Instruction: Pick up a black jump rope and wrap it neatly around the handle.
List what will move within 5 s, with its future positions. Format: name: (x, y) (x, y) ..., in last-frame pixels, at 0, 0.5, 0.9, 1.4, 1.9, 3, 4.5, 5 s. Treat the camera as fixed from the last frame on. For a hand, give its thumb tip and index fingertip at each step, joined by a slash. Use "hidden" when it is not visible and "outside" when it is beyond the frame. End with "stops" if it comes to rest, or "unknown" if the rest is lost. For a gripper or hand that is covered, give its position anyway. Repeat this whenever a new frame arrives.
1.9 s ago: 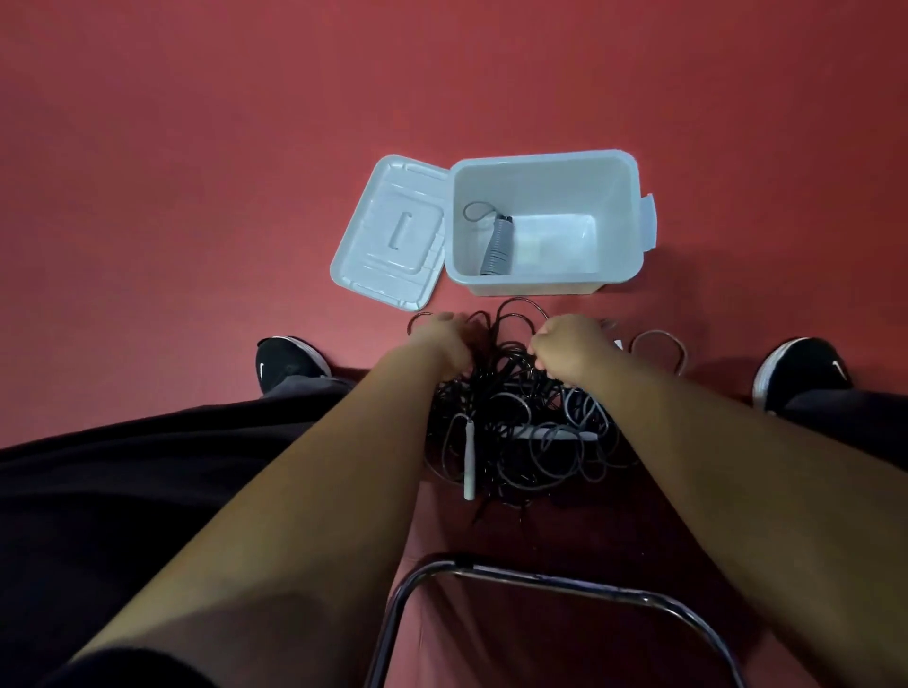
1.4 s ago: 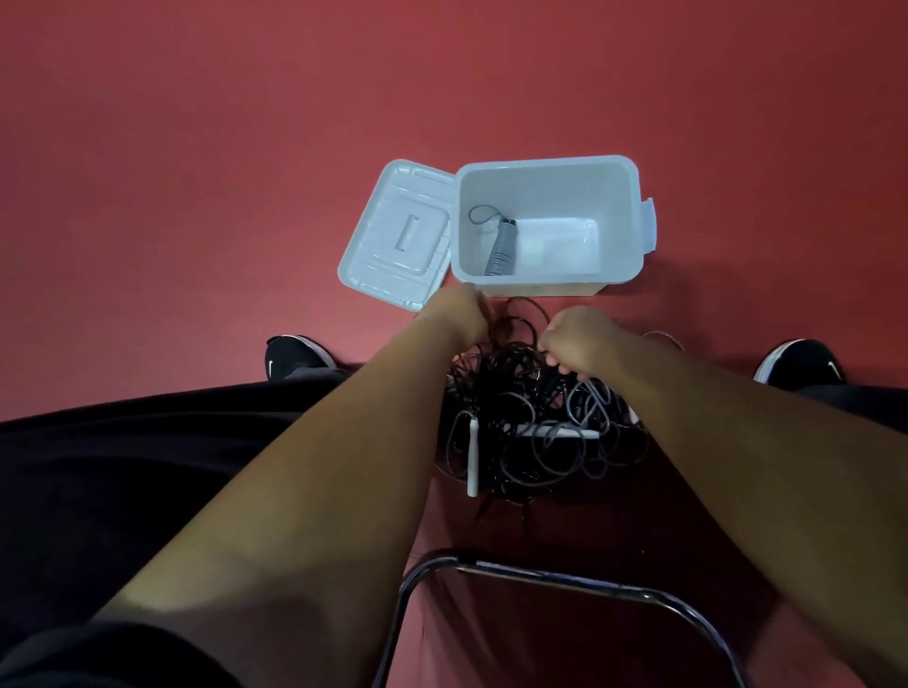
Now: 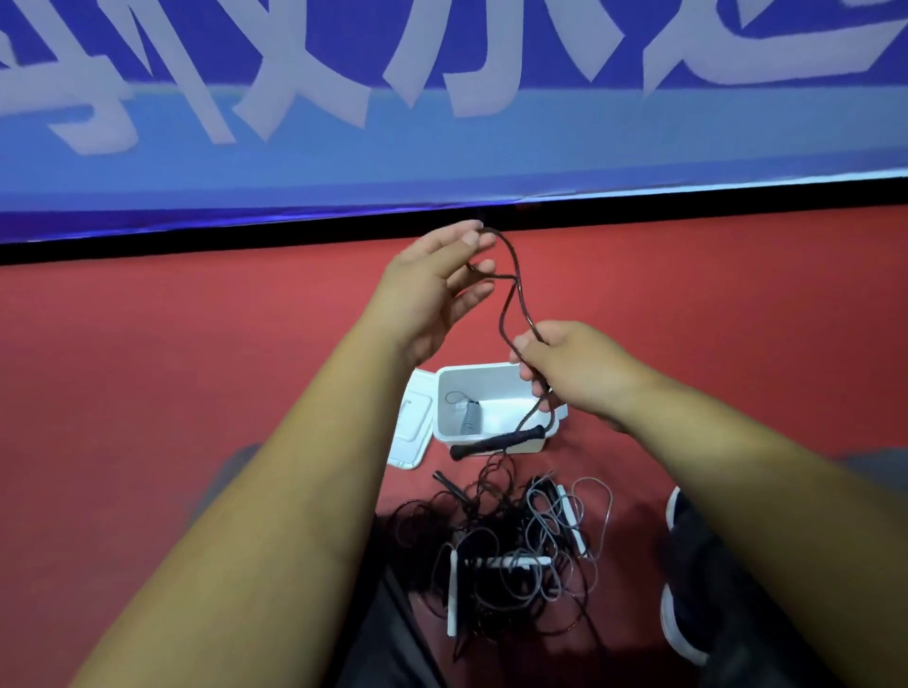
black jump rope: (532, 355) (577, 314) (586, 295) (580, 311) (560, 313) (543, 345) (559, 344) (625, 315)
left hand: (476, 238)/(480, 233) (552, 372)/(558, 375) (532, 282)/(547, 292) (557, 321)/(568, 312) (528, 256)/(536, 269) (516, 268)/(530, 260) (495, 293)/(510, 290) (548, 395)/(564, 402)
right hand: (521, 339)/(514, 363) (560, 271)/(550, 279) (589, 264)/(591, 305) (611, 304)/(595, 289) (580, 319)/(566, 331) (517, 365)/(519, 371) (544, 310)/(538, 326) (631, 253)/(619, 255)

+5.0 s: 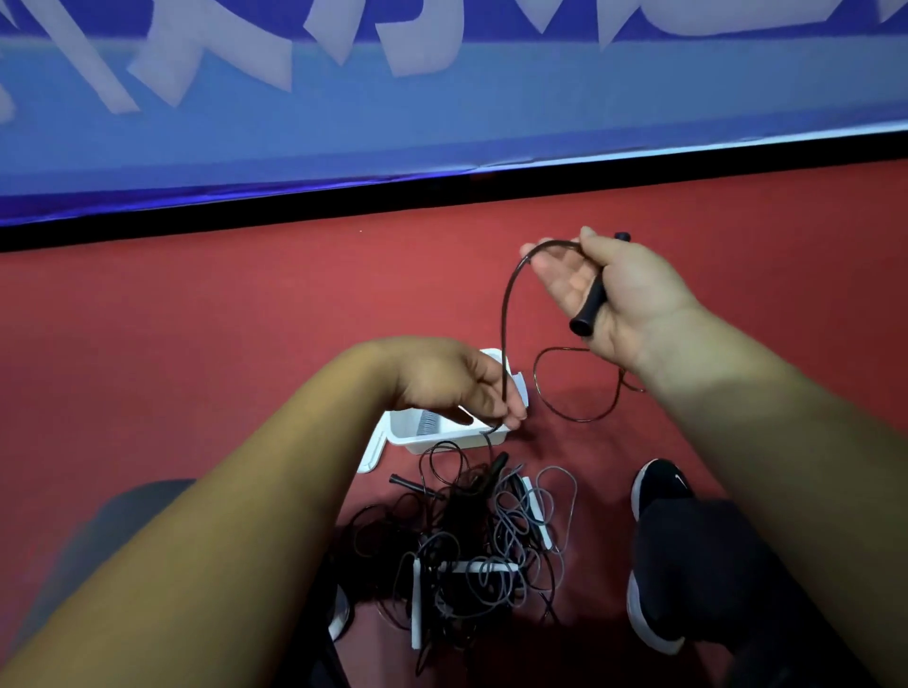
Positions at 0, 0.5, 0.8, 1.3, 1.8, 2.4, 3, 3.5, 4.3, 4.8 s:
black jump rope: (575, 312) (524, 367) (505, 359) (575, 331) (558, 361) (545, 350) (564, 348) (493, 382) (557, 334) (548, 370)
left hand: (493, 408)/(512, 414) (467, 283)/(477, 286) (415, 271)/(431, 273) (495, 404)/(524, 406) (503, 309)/(509, 323) (452, 355)/(491, 349) (505, 356)/(515, 361) (465, 289)/(442, 297) (477, 414)/(503, 418) (510, 310)/(495, 316)
right hand: (579, 239)/(566, 242) (502, 393)/(475, 390) (477, 353)/(467, 366) (565, 268)/(559, 273) (536, 360)/(510, 357) (515, 304)/(503, 311) (561, 290)/(534, 313) (455, 383)/(436, 380) (541, 259)/(524, 245) (556, 299)/(534, 333)

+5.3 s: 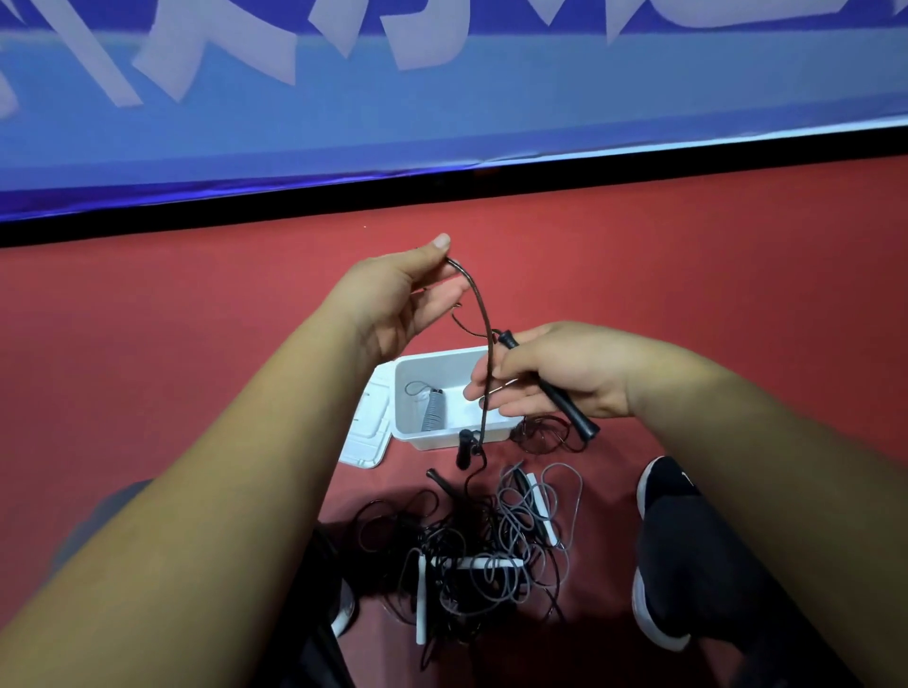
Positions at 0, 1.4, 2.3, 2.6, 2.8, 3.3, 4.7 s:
black jump rope: (522, 383) (546, 386) (526, 401) (532, 393) (525, 383) (510, 345) (508, 327)
left hand: (453, 244)/(453, 257) (508, 427)/(510, 447) (471, 339)/(471, 367) (477, 364)/(501, 352) (474, 346)/(494, 344) (472, 319)/(474, 315) (483, 258)/(491, 264)
right hand: (497, 374)/(478, 380) (545, 319)/(535, 329) (474, 373)/(489, 398) (471, 391)/(503, 394) (481, 377)/(492, 380) (520, 341)/(526, 349) (471, 337)/(475, 333)

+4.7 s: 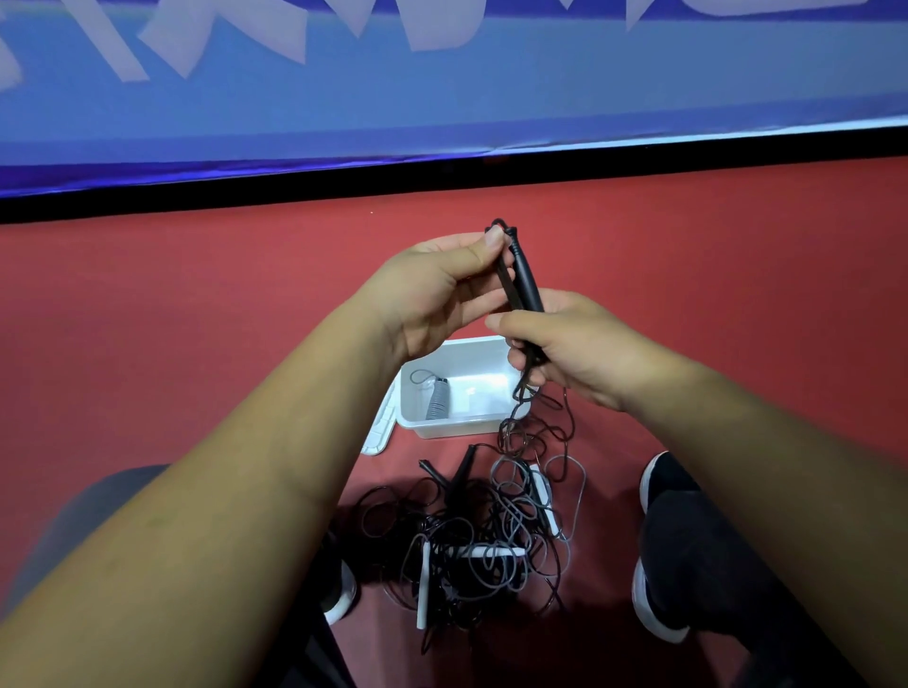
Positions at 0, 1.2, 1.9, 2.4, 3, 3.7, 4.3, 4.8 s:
black jump rope: (525, 315) (630, 240) (654, 242) (648, 250) (635, 261) (649, 275) (567, 293) (561, 293)
left hand: (503, 243)/(511, 249) (558, 324)/(587, 333) (475, 433)/(468, 406) (499, 384)/(494, 370) (565, 401)/(562, 401) (473, 417)/(489, 417) (374, 286)/(384, 303) (398, 415)/(398, 398)
right hand: (487, 324)/(491, 320) (603, 184)/(582, 213) (662, 184)/(638, 206) (648, 193)/(626, 216) (621, 204)/(603, 222) (661, 229)/(646, 248) (562, 252)/(547, 271) (534, 254)/(518, 275)

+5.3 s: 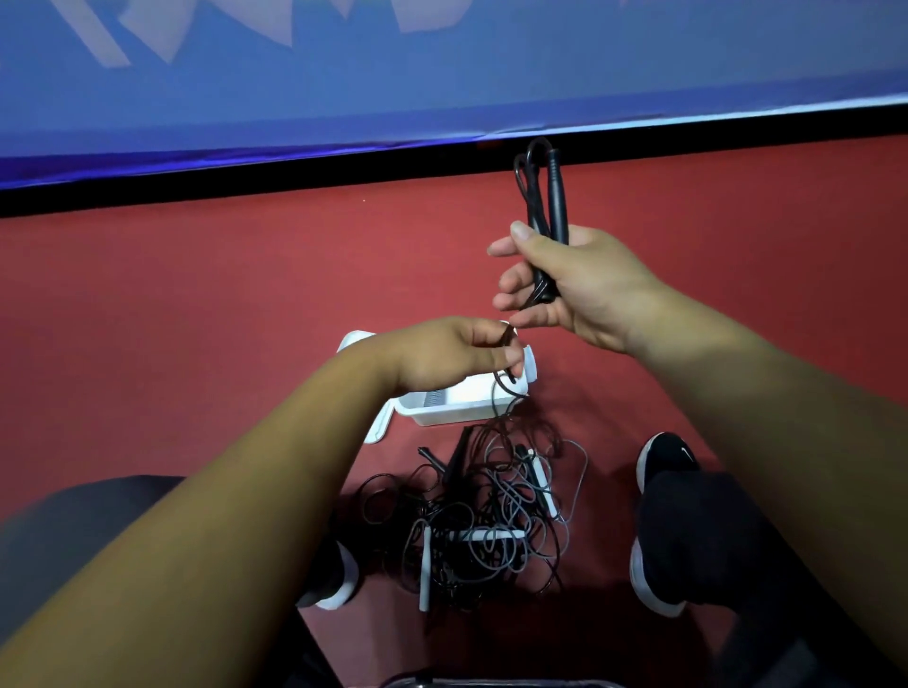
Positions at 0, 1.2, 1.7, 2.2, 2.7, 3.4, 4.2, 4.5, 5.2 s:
black jump rope: (542, 270) (509, 294) (533, 267) (504, 298) (483, 360) (516, 314) (498, 284) stops
left hand: (516, 353)/(518, 368) (449, 302)/(467, 302) (468, 294)/(463, 327) (448, 315)/(463, 319) (478, 320)/(484, 311) (469, 336)/(474, 320) (489, 233)/(484, 284) (497, 253)/(498, 280) (480, 245)/(470, 274)
right hand: (514, 228)/(496, 255) (496, 316)/(490, 344) (510, 241)/(527, 278) (489, 339)/(524, 381) (516, 426)/(526, 444) (506, 341)/(517, 357) (487, 314)/(496, 316) (475, 329)/(500, 334) (484, 328)/(494, 314)

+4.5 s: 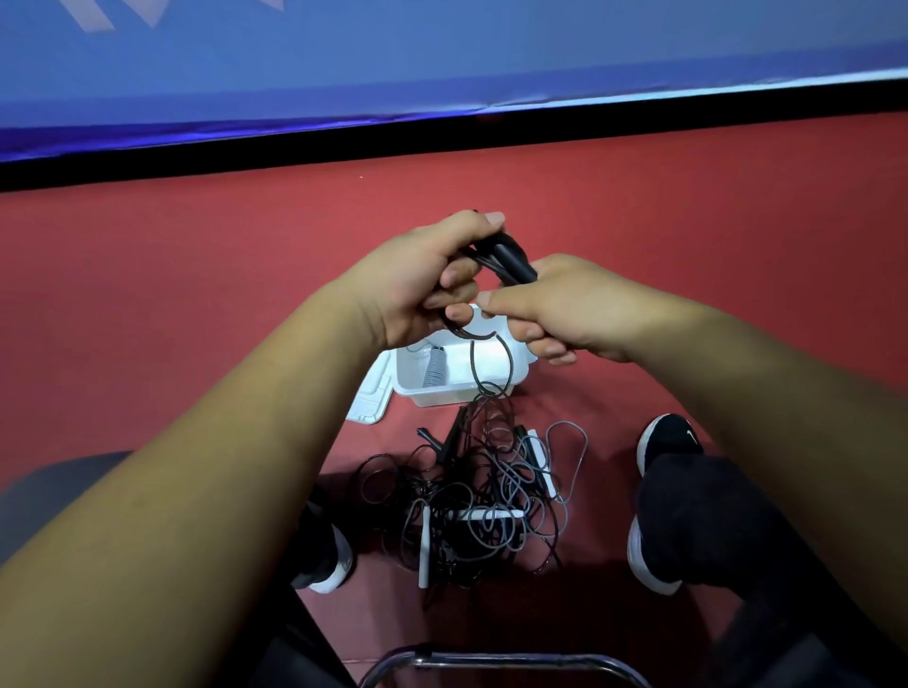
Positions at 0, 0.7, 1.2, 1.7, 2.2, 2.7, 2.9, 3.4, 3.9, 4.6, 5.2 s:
black jump rope: (502, 265) (498, 262) (517, 248) (523, 238) (520, 247) (506, 256) (494, 304) (507, 335) (508, 252) (501, 264) (506, 259)
left hand: (501, 224)/(502, 252) (483, 216)/(472, 246) (511, 201)/(507, 260) (504, 229)/(494, 274) (515, 269)/(494, 316) (486, 306)/(489, 331) (471, 298)/(488, 304) (497, 301)/(497, 301) (461, 298)/(465, 311) (462, 235)/(480, 233) (478, 229)/(493, 252)
right hand: (477, 305)/(503, 310) (486, 304)/(497, 289) (515, 283)/(505, 279) (512, 267)/(502, 265) (512, 220)/(516, 259) (505, 278)/(544, 285) (517, 341)/(569, 339) (528, 370)/(535, 369) (506, 279)/(500, 274) (504, 299)/(497, 304) (512, 300)/(497, 287)

